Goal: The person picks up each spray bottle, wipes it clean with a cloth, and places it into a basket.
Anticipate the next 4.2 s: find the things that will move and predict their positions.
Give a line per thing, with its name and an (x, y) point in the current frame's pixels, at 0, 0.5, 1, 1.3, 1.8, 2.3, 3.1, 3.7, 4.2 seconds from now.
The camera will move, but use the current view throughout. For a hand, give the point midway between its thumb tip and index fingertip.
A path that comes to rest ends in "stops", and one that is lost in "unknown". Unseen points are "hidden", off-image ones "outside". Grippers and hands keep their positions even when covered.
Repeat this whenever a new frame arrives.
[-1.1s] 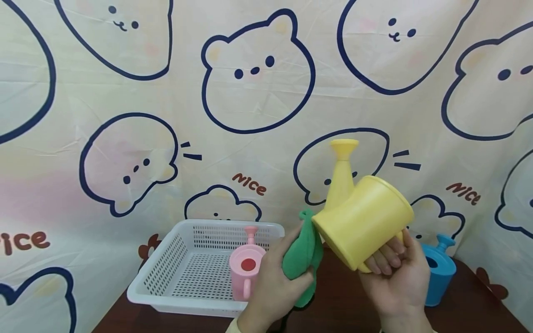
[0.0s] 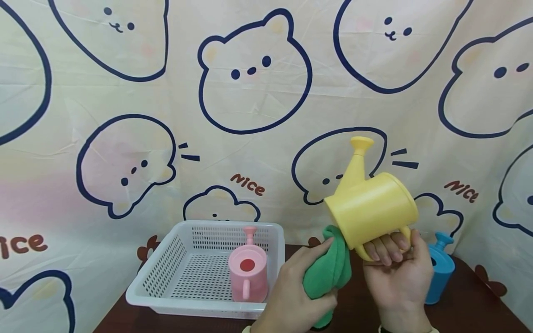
yellow watering can: (371, 211) (363, 212) (359, 215) (364, 213) (362, 214) (368, 213) (340, 229) (352, 237) (359, 233)
green cloth: (328, 268) (316, 259) (308, 254) (321, 263) (312, 255) (312, 253) (297, 247) (305, 249) (308, 253)
left hand: (331, 263) (317, 251) (311, 243) (321, 252) (312, 245) (312, 246) (301, 242) (307, 252) (311, 256)
right hand: (403, 237) (396, 237) (393, 237) (398, 237) (396, 240) (393, 246) (366, 251) (368, 252) (356, 257)

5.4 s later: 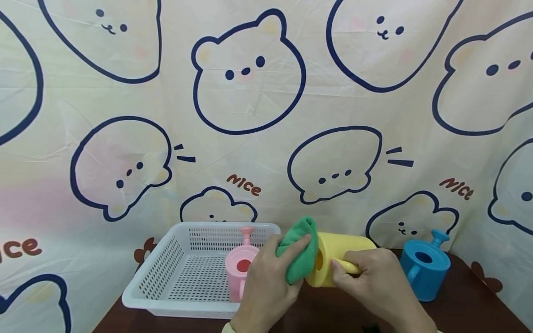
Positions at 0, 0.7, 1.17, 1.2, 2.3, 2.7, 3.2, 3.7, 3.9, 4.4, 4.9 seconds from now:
yellow watering can: (340, 253) (344, 249) (344, 237) (345, 237) (341, 208) (358, 213) (362, 239) (358, 272) (352, 278) (349, 290) (355, 276)
green cloth: (300, 252) (312, 260) (312, 259) (312, 259) (321, 263) (299, 249) (293, 259) (306, 255) (301, 256) (294, 266) (303, 257)
left hand: (304, 255) (317, 266) (317, 265) (317, 265) (326, 267) (303, 251) (298, 252) (299, 266) (296, 266) (296, 267) (300, 265)
right hand: (333, 272) (340, 257) (352, 247) (353, 246) (371, 237) (400, 241) (413, 246) (385, 242) (379, 248) (373, 261) (381, 253)

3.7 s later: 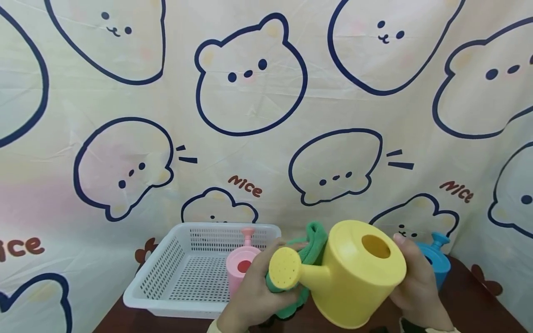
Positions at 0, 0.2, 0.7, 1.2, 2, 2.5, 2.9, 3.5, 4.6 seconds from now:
yellow watering can: (358, 273) (352, 278) (349, 290) (355, 276) (343, 288) (324, 313) (337, 305) (353, 249) (343, 228)
green cloth: (306, 255) (302, 256) (294, 267) (304, 257) (289, 265) (299, 277) (294, 281) (289, 265) (278, 244)
left hand: (300, 267) (297, 266) (297, 267) (301, 265) (291, 269) (303, 289) (306, 291) (294, 262) (279, 243)
right hand: (386, 243) (379, 249) (373, 262) (381, 254) (365, 263) (346, 287) (355, 278) (390, 243) (364, 233)

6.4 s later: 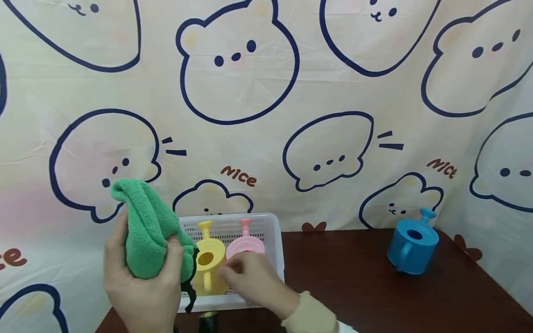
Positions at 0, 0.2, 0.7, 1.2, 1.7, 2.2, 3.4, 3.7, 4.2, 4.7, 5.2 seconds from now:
green cloth: (152, 232) (161, 230) (190, 226) (198, 224) (223, 221) (253, 218) (277, 228) (276, 227) (279, 229) (281, 234) (284, 235)
blue watering can: (413, 245) (413, 245) (413, 245) (419, 238) (419, 236) (412, 218) (370, 216) (373, 222) (371, 226) (372, 230) (377, 232)
left hand: (148, 222) (160, 219) (190, 218) (197, 219) (226, 215) (254, 215) (281, 225) (279, 225) (280, 230) (284, 237) (287, 239)
right hand: (218, 270) (291, 232) (401, 255) (392, 244) (407, 251) (414, 233) (392, 222) (398, 228) (400, 235) (400, 239) (404, 242)

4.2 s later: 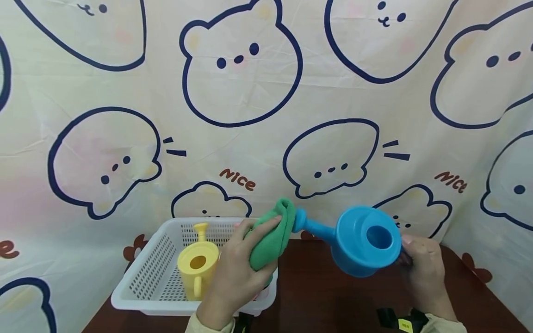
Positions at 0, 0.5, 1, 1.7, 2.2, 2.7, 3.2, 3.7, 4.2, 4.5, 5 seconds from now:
green cloth: (272, 237) (274, 242) (278, 243) (274, 242) (274, 242) (285, 240) (283, 238) (283, 238) (296, 243) (302, 247) (294, 248)
blue watering can: (366, 240) (365, 244) (369, 247) (370, 249) (374, 244) (368, 234) (353, 234) (349, 235) (351, 231) (361, 229) (361, 236)
left hand: (274, 238) (278, 245) (280, 247) (277, 245) (278, 244) (288, 242) (287, 238) (288, 239) (301, 246) (307, 252) (301, 247)
right hand: (401, 249) (401, 254) (404, 258) (405, 257) (409, 251) (407, 244) (393, 243) (387, 244) (391, 241) (401, 241) (404, 244)

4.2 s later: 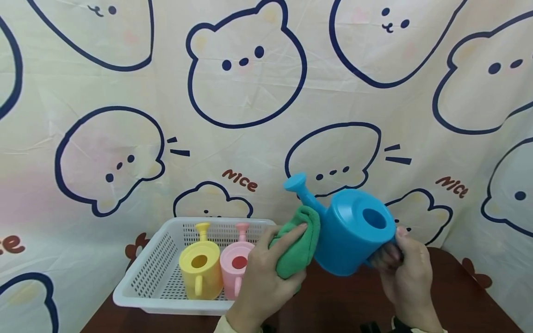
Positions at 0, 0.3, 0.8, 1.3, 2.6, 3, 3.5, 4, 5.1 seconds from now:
green cloth: (297, 243) (303, 248) (296, 249) (285, 256) (261, 230) (267, 232) (276, 236) (274, 237) (283, 244)
blue watering can: (353, 232) (363, 230) (362, 237) (356, 247) (352, 250) (350, 246) (335, 249) (330, 251) (333, 246)
left hand: (303, 247) (309, 253) (302, 248) (291, 239) (265, 228) (269, 231) (280, 239) (277, 237) (288, 239)
right hand: (392, 243) (402, 243) (405, 246) (397, 245) (390, 252) (385, 255) (355, 268) (341, 268) (354, 263)

